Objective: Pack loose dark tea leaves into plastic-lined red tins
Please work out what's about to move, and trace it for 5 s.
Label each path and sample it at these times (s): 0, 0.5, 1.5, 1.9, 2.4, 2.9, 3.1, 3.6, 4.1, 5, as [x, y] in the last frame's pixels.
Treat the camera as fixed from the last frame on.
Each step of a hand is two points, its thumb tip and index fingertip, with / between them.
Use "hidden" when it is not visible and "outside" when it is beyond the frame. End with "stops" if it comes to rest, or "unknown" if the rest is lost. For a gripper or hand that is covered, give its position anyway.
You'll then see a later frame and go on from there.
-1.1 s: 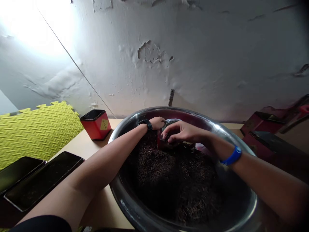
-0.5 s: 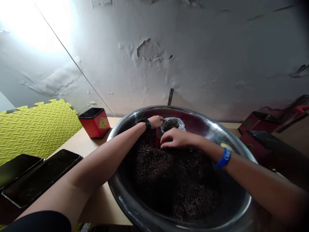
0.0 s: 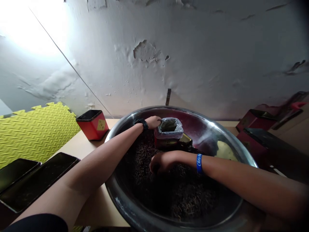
handful of dark tea leaves: [155, 169] [160, 140] hidden hidden hidden hidden hidden hidden hidden hidden
handful of dark tea leaves: hidden hidden [155, 171] [157, 162] [169, 124] hidden hidden hidden hidden hidden
handful of dark tea leaves: hidden hidden hidden hidden hidden hidden [155, 177] [158, 159] [171, 123] hidden
right hand: [160, 175]/[153, 175] [160, 146]/[156, 146] [161, 184]/[147, 170] [161, 170]/[151, 167] [165, 127]/[162, 121] [160, 174]/[149, 156] [168, 196]/[147, 173] [160, 168]/[152, 165] [171, 127]/[167, 123] [166, 189]/[151, 181]

